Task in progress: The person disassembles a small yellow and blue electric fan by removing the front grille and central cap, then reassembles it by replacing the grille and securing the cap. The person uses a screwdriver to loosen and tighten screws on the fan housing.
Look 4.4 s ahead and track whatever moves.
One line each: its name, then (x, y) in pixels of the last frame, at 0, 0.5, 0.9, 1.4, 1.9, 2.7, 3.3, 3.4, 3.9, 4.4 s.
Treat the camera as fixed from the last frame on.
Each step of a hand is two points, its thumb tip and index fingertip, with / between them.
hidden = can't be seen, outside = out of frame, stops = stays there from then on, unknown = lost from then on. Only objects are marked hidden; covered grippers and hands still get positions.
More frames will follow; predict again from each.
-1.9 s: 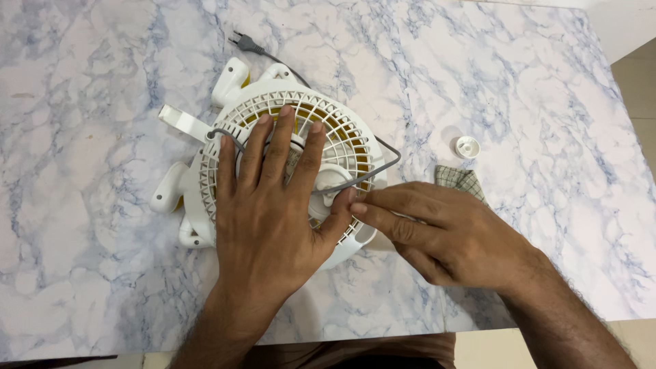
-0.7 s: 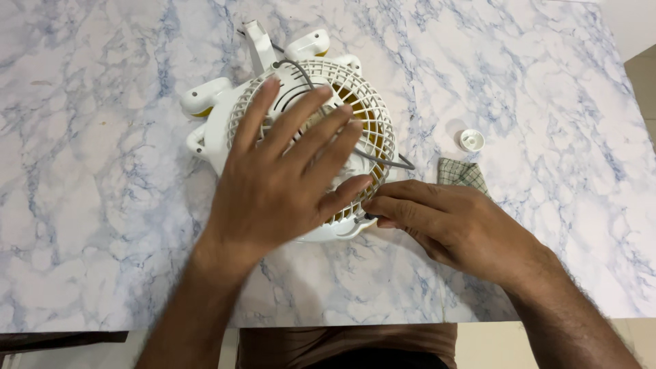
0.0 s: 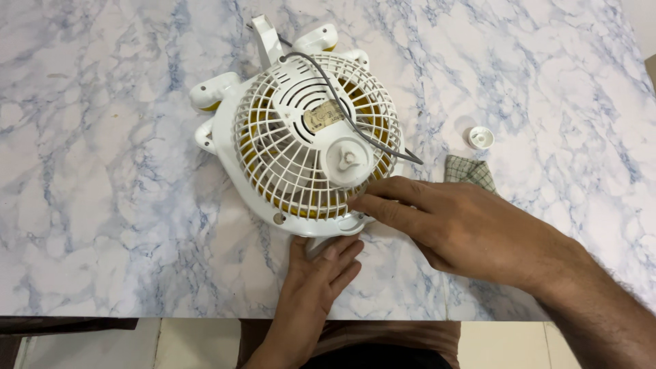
left hand: (331, 250)/(319, 216) (332, 236)/(308, 208) (333, 236)/(311, 209) (315, 249)/(317, 221) (324, 227)/(294, 155) (351, 228)/(352, 161) stops
right hand: (414, 224)/(357, 196) (413, 223)/(370, 204) (376, 238)/(384, 218) (365, 236)/(398, 223) (385, 230)/(380, 209) (400, 227)/(382, 201) (374, 226)/(397, 208) (371, 222)/(399, 206) (422, 243)/(385, 206) (382, 245)/(398, 233)

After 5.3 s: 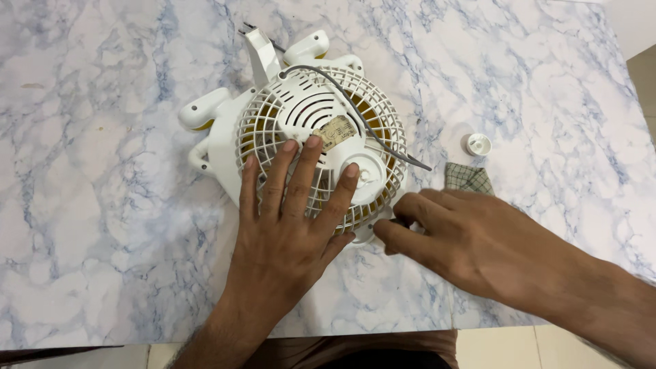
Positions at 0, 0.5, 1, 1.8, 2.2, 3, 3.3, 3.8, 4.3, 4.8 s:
black-handled screwdriver: (400, 221) (382, 224) (378, 225) hidden hidden (385, 224) (400, 223) (379, 225) (381, 226) (384, 228)
right hand: (415, 252)/(383, 222) (436, 230)/(408, 205) (400, 234)/(413, 222) (401, 241)/(374, 208) (413, 244)/(392, 217) (392, 239)/(396, 207) (436, 253)/(389, 217) (431, 245)/(426, 232) (418, 236)/(422, 230) (394, 244)/(422, 235)

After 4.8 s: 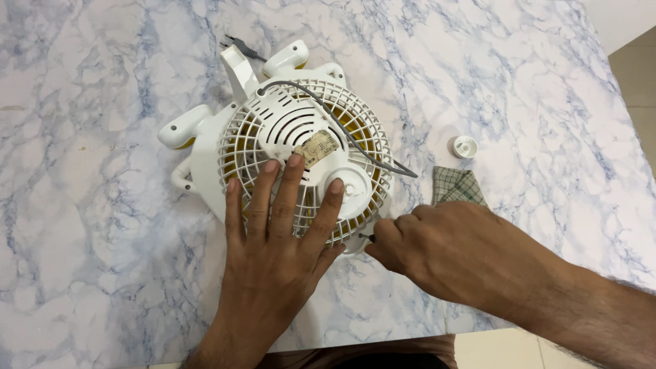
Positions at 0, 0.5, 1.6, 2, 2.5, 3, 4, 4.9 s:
small white and yellow electric fan: (291, 162) (293, 163) (291, 164) (292, 159) (292, 164) (291, 169) (296, 172) (302, 173)
black-handled screwdriver: (371, 238) hidden (421, 215) (423, 251) (383, 255) (412, 243) (417, 126) (454, 234)
left hand: (346, 248)/(337, 186) (345, 252)/(336, 186) (344, 253)/(332, 187) (339, 248)/(304, 190) (334, 250)/(302, 192) (350, 267)/(315, 200) (347, 192)/(311, 119) (360, 260)/(358, 190)
right hand: (382, 254)/(410, 243) (375, 258)/(385, 237) (452, 237)/(436, 208) (413, 262)/(426, 232) (378, 250)/(377, 227) (403, 269)/(401, 220) (404, 131)/(403, 123) (418, 233)/(406, 217)

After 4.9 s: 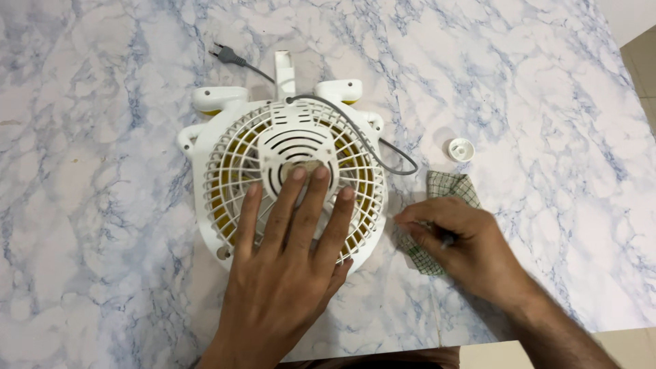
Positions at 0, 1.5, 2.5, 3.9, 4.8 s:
small white and yellow electric fan: (290, 179) (266, 194) (271, 201) (296, 193) (300, 193)
black-handled screwdriver: (447, 239) (406, 251) (455, 226) (395, 309) (428, 261)
left hand: (349, 265)/(345, 196) (363, 259)/(357, 227) (317, 278)/(300, 226) (359, 284)/(334, 251) (341, 279)/(337, 254)
right hand: (411, 237)/(399, 222) (376, 244)/(365, 234) (417, 213)/(414, 197) (370, 289)/(363, 270) (432, 281)/(423, 256)

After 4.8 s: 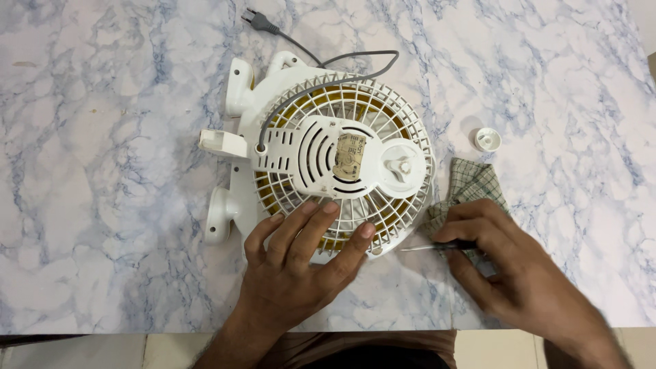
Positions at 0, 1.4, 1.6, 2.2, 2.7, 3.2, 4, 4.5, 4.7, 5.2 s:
black-handled screwdriver: (451, 246) (383, 250) (388, 251) (402, 251) (409, 229) (424, 233) (413, 234) (426, 247) (428, 242) (430, 240)
left hand: (363, 258)/(367, 232) (364, 260)/(364, 231) (365, 262)/(365, 231) (344, 255)/(367, 228) (356, 247)/(371, 217) (351, 254)/(369, 217) (314, 246)/(350, 206) (319, 249)/(350, 207) (319, 250)/(352, 208) (337, 255)/(362, 222)
right hand: (454, 267)/(447, 241) (416, 279)/(395, 248) (421, 296)/(380, 254) (417, 285)/(391, 251) (447, 262)/(419, 220) (440, 261)/(421, 232) (428, 283)/(422, 235) (435, 276)/(428, 241) (437, 268)/(425, 243) (441, 265)/(418, 238)

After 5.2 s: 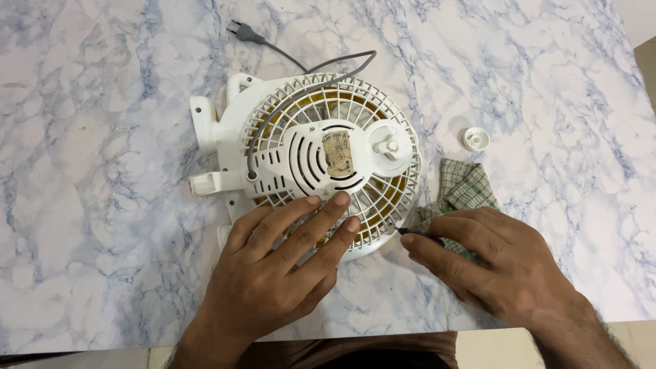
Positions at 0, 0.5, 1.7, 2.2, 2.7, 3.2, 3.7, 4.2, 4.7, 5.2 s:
small white and yellow electric fan: (314, 167) (313, 166) (312, 178) (315, 187) (309, 189) (307, 184) stops
black-handled screwdriver: (420, 236) (401, 232) (409, 223) (409, 220) (408, 217) (408, 214) (413, 216) (417, 218) (411, 217) (401, 214)
left hand: (329, 255)/(350, 221) (333, 257)/(350, 227) (350, 252)/(362, 193) (369, 213)/(364, 179) (374, 183)/(364, 169) (376, 180)/(367, 165) (377, 185)/(369, 173) (376, 191)/(364, 182) stops
right hand: (432, 260)/(407, 234) (428, 258)/(399, 226) (457, 266)/(419, 225) (436, 218)/(432, 210) (419, 210)/(443, 216) (444, 244)/(415, 216) (414, 232)/(426, 222) (419, 231)/(416, 205) (445, 244)/(417, 219) (432, 231)/(444, 218)

